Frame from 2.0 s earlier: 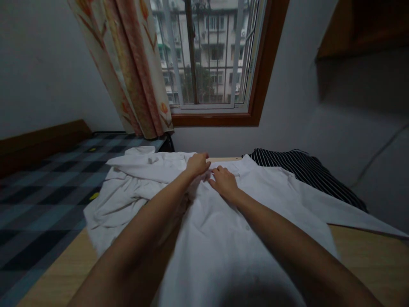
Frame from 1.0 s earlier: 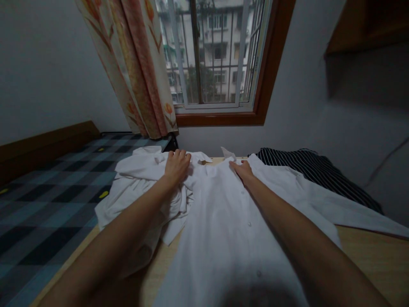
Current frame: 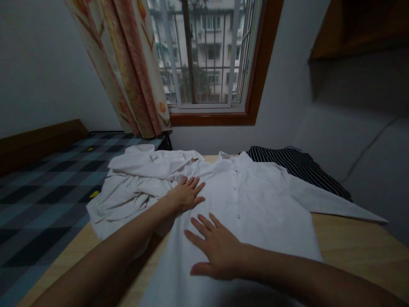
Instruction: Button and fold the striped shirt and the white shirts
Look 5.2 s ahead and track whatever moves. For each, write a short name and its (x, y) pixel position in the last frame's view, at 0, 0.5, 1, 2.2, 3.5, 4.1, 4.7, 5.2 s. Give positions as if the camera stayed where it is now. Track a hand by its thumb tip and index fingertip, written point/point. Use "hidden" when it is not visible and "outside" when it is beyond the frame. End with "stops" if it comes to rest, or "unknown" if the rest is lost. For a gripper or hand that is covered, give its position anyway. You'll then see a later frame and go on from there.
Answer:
left hand: (204, 199)/(204, 184) (229, 181)/(223, 173) (239, 181)/(232, 171) (221, 160)/(212, 157) (215, 169)/(218, 168) (215, 157)/(214, 157) (207, 148)/(208, 152) (206, 172)/(214, 174)
right hand: (190, 278)/(185, 234) outside/(176, 301) unknown

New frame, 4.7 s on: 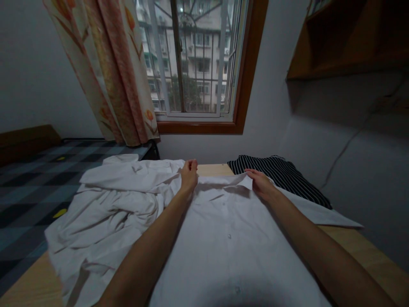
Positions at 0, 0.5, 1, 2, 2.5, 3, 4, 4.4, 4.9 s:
left hand: (195, 160)/(196, 163) (194, 184)/(203, 187) (202, 168)/(205, 167) (233, 184)/(228, 173) (234, 178)/(234, 177) (233, 174)/(234, 175) (226, 170)/(224, 166) (211, 159)/(206, 160) (204, 163)/(201, 157)
right hand: (247, 174)/(245, 170) (246, 175)/(245, 170) (245, 169)/(244, 165) (243, 175)/(235, 165) (245, 174)/(241, 173) (241, 167)/(239, 167) (236, 164)/(236, 164) (235, 164)/(233, 159) (239, 160)/(240, 161)

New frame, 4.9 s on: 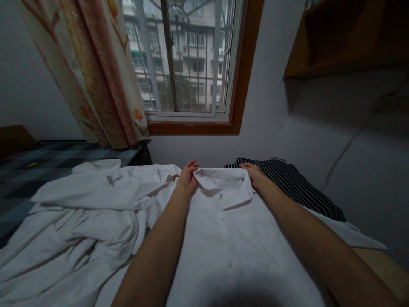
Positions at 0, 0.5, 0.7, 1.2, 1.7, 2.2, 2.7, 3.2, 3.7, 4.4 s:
left hand: (198, 169)/(194, 162) (201, 173)/(206, 164) (206, 178)/(213, 174) (207, 177)/(208, 169) (223, 188)/(220, 179) (216, 183)/(213, 171) (218, 185)/(211, 175) (212, 180)/(213, 179) (215, 181)/(215, 181) (218, 177)/(216, 178)
right hand: (238, 165)/(239, 166) (248, 177)/(235, 168) (246, 181)/(235, 178) (233, 172)/(234, 171) (229, 176)/(232, 168) (228, 179)/(225, 170) (222, 184)/(230, 174) (218, 182)/(223, 181) (223, 183)/(223, 182) (224, 177)/(223, 178)

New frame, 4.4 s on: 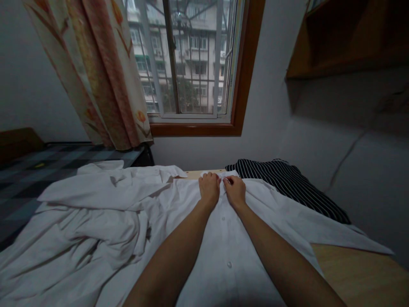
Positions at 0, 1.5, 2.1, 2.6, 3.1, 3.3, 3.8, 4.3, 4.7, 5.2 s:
white button-up shirt: (229, 257) (230, 257) (230, 258) (229, 257) (229, 266) (231, 267) (230, 264) (230, 262) stops
left hand: (219, 179)/(217, 180) (222, 180)/(224, 180) (217, 180)/(219, 176) (224, 188)/(216, 177) (225, 225)/(221, 206) (228, 232)/(221, 205) (220, 204)/(218, 203) (223, 200)/(221, 198) stops
right hand: (226, 179)/(224, 180) (226, 182)/(224, 184) (232, 178)/(231, 176) (227, 184)/(233, 177) (228, 183)/(230, 183) (223, 199)/(226, 197) (233, 198)/(232, 199) (232, 199)/(230, 199) (233, 199)/(229, 198) (235, 198)/(232, 194)

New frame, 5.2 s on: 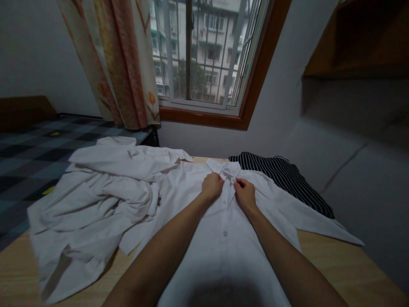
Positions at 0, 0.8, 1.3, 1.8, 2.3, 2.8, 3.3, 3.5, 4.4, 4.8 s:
left hand: (222, 181)/(221, 182) (224, 184)/(225, 187) (224, 185)/(225, 187) (225, 184)/(226, 187) (225, 181)/(227, 183) (220, 180)/(218, 179) (226, 196)/(222, 189) (226, 216)/(224, 200) (221, 210)/(220, 201) (221, 204)/(220, 204)
right hand: (235, 183)/(231, 180) (230, 185)/(227, 181) (228, 184)/(226, 183) (228, 184)/(228, 185) (229, 182)/(228, 184) (229, 187)/(228, 183) (235, 208)/(232, 196) (235, 205)/(232, 197) (231, 202)/(229, 205) (233, 201)/(228, 204)

